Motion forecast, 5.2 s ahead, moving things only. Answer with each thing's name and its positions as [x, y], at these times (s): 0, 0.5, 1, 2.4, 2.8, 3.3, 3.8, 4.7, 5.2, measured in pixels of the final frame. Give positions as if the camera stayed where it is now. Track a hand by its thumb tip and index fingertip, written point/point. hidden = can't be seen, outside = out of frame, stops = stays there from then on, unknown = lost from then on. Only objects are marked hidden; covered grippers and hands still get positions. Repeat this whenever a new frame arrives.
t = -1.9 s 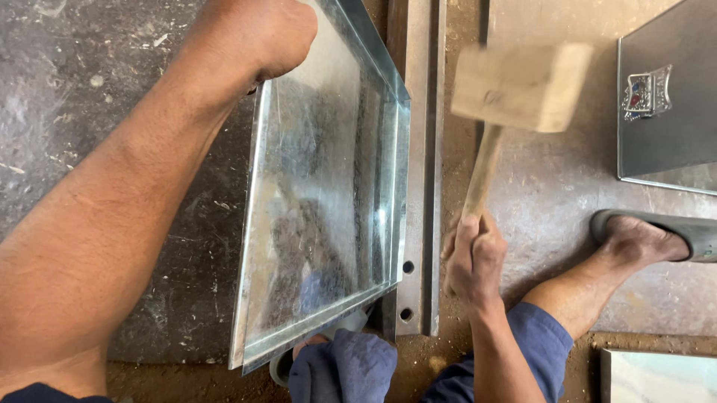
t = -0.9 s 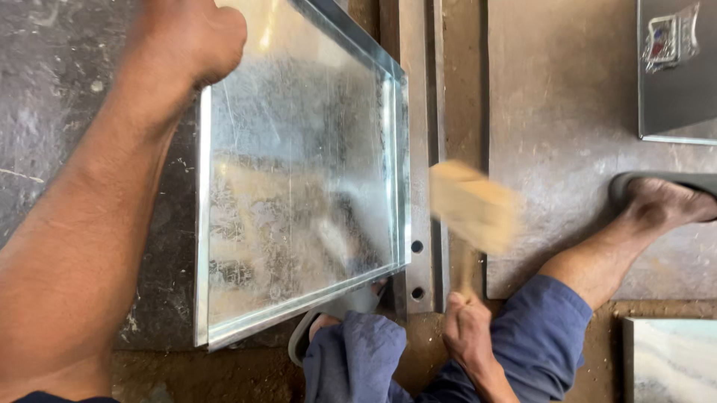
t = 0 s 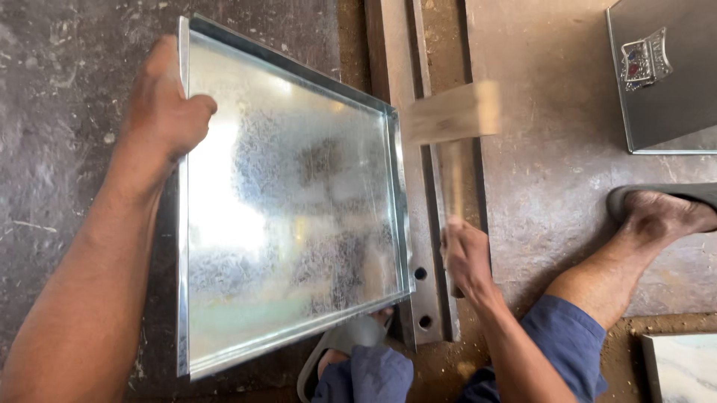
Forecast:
square galvanized metal tray: [297, 199] [290, 202] [290, 201] [278, 193] [278, 192] [275, 189] [273, 192] [270, 196] [271, 189]
wooden mallet: [450, 121] [582, 115] [449, 125] [466, 161] [455, 150] [562, 246] [482, 256] [470, 285] [503, 234]
left hand: [205, 99]/[192, 58] [201, 105]/[190, 69] [199, 113]/[190, 71] [297, 283]/[277, 279] [295, 282]/[275, 273] [293, 280]/[277, 274] [293, 285]/[264, 275] [292, 282]/[273, 271] [293, 279]/[285, 275]
right hand: [448, 224]/[440, 248] [474, 203]/[453, 222] [450, 205]/[446, 227] [464, 266]/[452, 287] [451, 255]/[445, 281] [479, 317]/[464, 324] [470, 355]/[460, 372] [458, 368]/[447, 390] [473, 325]/[458, 342]

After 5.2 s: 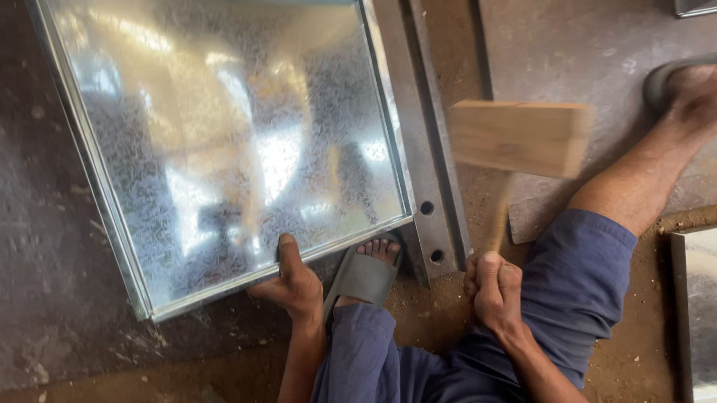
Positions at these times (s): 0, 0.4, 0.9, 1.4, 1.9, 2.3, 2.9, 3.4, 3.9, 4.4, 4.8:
square galvanized metal tray: [233, 137] [240, 140] [245, 139] [249, 146] [250, 148] [255, 150] [253, 148] [229, 142] [234, 136] [282, 138] [292, 136]
wooden mallet: [518, 146] [508, 111] [515, 44] [432, 28] outside outside outside [473, 123] [457, 146] [440, 90] [444, 101]
left hand: [284, 236]/[275, 233] [284, 239]/[266, 231] [287, 238]/[267, 228] [285, 239]/[251, 230] [286, 237]/[261, 231] [287, 239]/[257, 228] [287, 238]/[259, 229] [286, 244]/[270, 240] [284, 241]/[263, 236] [309, 250]/[329, 257] [383, 161]/[372, 145]
right hand: [488, 250]/[472, 269] [472, 214]/[465, 242] [484, 170]/[463, 200] [445, 141]/[445, 178] [456, 112]/[442, 151] [439, 102]/[433, 143] [437, 104]/[433, 146] [469, 227]/[461, 257] [469, 239]/[465, 270] [406, 198]/[417, 208] [420, 204]/[438, 224]

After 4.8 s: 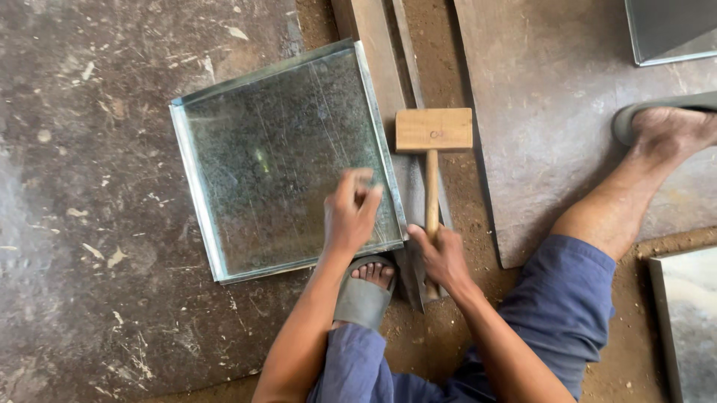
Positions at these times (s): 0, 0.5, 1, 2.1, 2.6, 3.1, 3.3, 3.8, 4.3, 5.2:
square galvanized metal tray: [291, 166] [286, 164] [294, 161] [291, 173] [293, 188] [293, 188] [292, 188] [294, 187] [293, 183] [292, 178]
wooden mallet: [434, 135] [470, 223] [590, 268] [445, 158] [438, 102] [473, 38] [519, 36] [471, 46] [504, 61] [605, 194]
left hand: [378, 189]/[368, 175] [390, 160]/[392, 153] [388, 158]/[388, 153] [389, 141]/[364, 106] [394, 157]/[369, 121] [395, 159]/[370, 124] [395, 157]/[370, 122] [396, 158]/[370, 123] [371, 147]/[354, 118] [366, 147]/[351, 117]
right hand: [413, 231]/[430, 251] [469, 324]/[465, 328] [483, 329]/[474, 340] [457, 235]/[458, 269] [454, 183]/[449, 210] [462, 159]/[448, 179] [455, 154]/[443, 184] [448, 143]/[443, 161] [457, 175]/[448, 203] [492, 277]/[476, 295]

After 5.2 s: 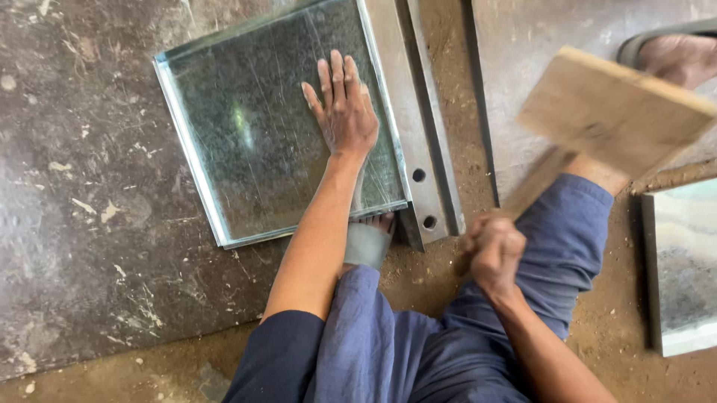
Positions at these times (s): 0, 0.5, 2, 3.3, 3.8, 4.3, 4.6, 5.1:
square galvanized metal tray: [286, 121] [288, 117] [287, 123] [290, 124] [288, 134] [290, 126] [326, 86] [317, 85]
wooden mallet: [611, 121] [508, 152] [581, 85] outside [503, 36] [529, 120] [522, 121] [522, 123]
left hand: [362, 85]/[346, 50] [360, 92]/[347, 55] [360, 90]/[349, 56] [358, 93]/[343, 58] [360, 92]/[346, 60] [395, 128]/[374, 75] [348, 187]/[384, 161] [328, 206]/[327, 198]
right hand: [492, 214]/[476, 232] [482, 242]/[467, 267] [486, 178]/[470, 194] [450, 95]/[440, 131] [482, 114]/[471, 141] [471, 201]/[478, 216] [475, 200]/[487, 202] [459, 113]/[463, 123]

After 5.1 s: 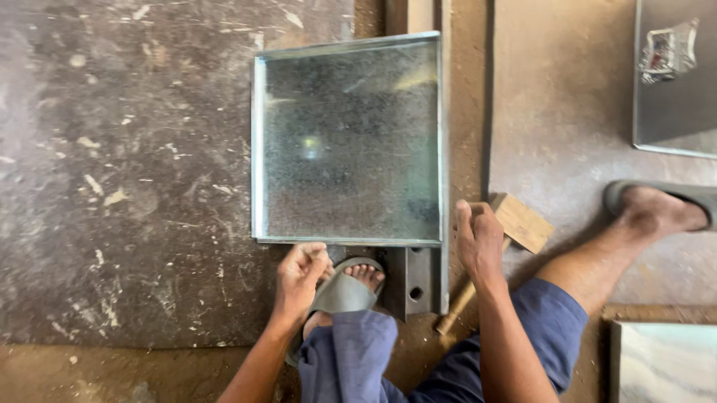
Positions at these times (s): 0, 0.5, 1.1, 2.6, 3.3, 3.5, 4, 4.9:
square galvanized metal tray: [347, 143] [341, 149] [322, 153] [256, 194] [254, 173] [261, 160] [255, 165] [289, 155]
wooden mallet: [519, 227] [519, 227] [519, 227] [504, 245] [605, 306] [464, 207] [535, 291] [460, 214]
left hand: [325, 252]/[325, 244] [307, 226]/[312, 217] [353, 283]/[354, 276] [392, 260]/[390, 260] [387, 257]/[382, 256] [389, 253]/[385, 254] [384, 251]/[382, 248] [373, 259]/[369, 273]
right hand: [465, 203]/[465, 212] [434, 198]/[442, 218] [408, 193]/[414, 217] [470, 318]/[463, 329] [485, 340]/[459, 341] [450, 291]/[436, 316] [462, 334]/[443, 343] [439, 284]/[430, 317]

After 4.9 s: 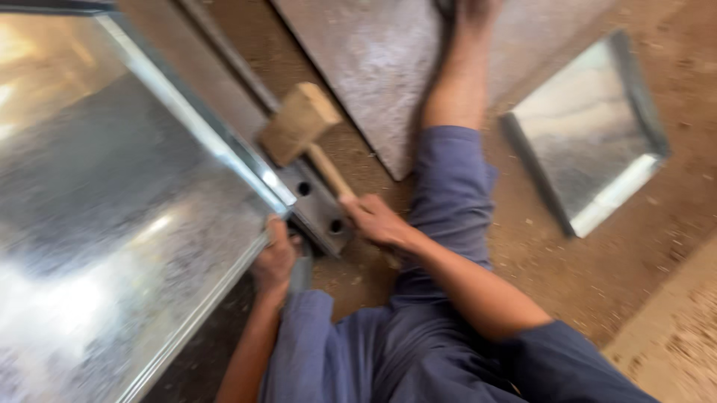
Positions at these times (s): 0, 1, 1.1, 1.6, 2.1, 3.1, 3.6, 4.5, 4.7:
square galvanized metal tray: [101, 201] [69, 189] [72, 193] [79, 192] [45, 205] [66, 195] [65, 169] [49, 184] [57, 200]
wooden mallet: [300, 129] [247, 82] [247, 84] [249, 85] [225, 22] [168, 17] [291, 88] outside outside
left hand: [279, 221]/[288, 234] outside outside outside outside outside outside outside outside
right hand: [344, 198]/[358, 228] [270, 187]/[281, 195] [270, 187]/[282, 193] [273, 188]/[285, 194] [281, 142]/[299, 155] [295, 133]/[307, 156] [335, 181]/[340, 192] [325, 146]/[333, 159] [311, 128]/[321, 153]

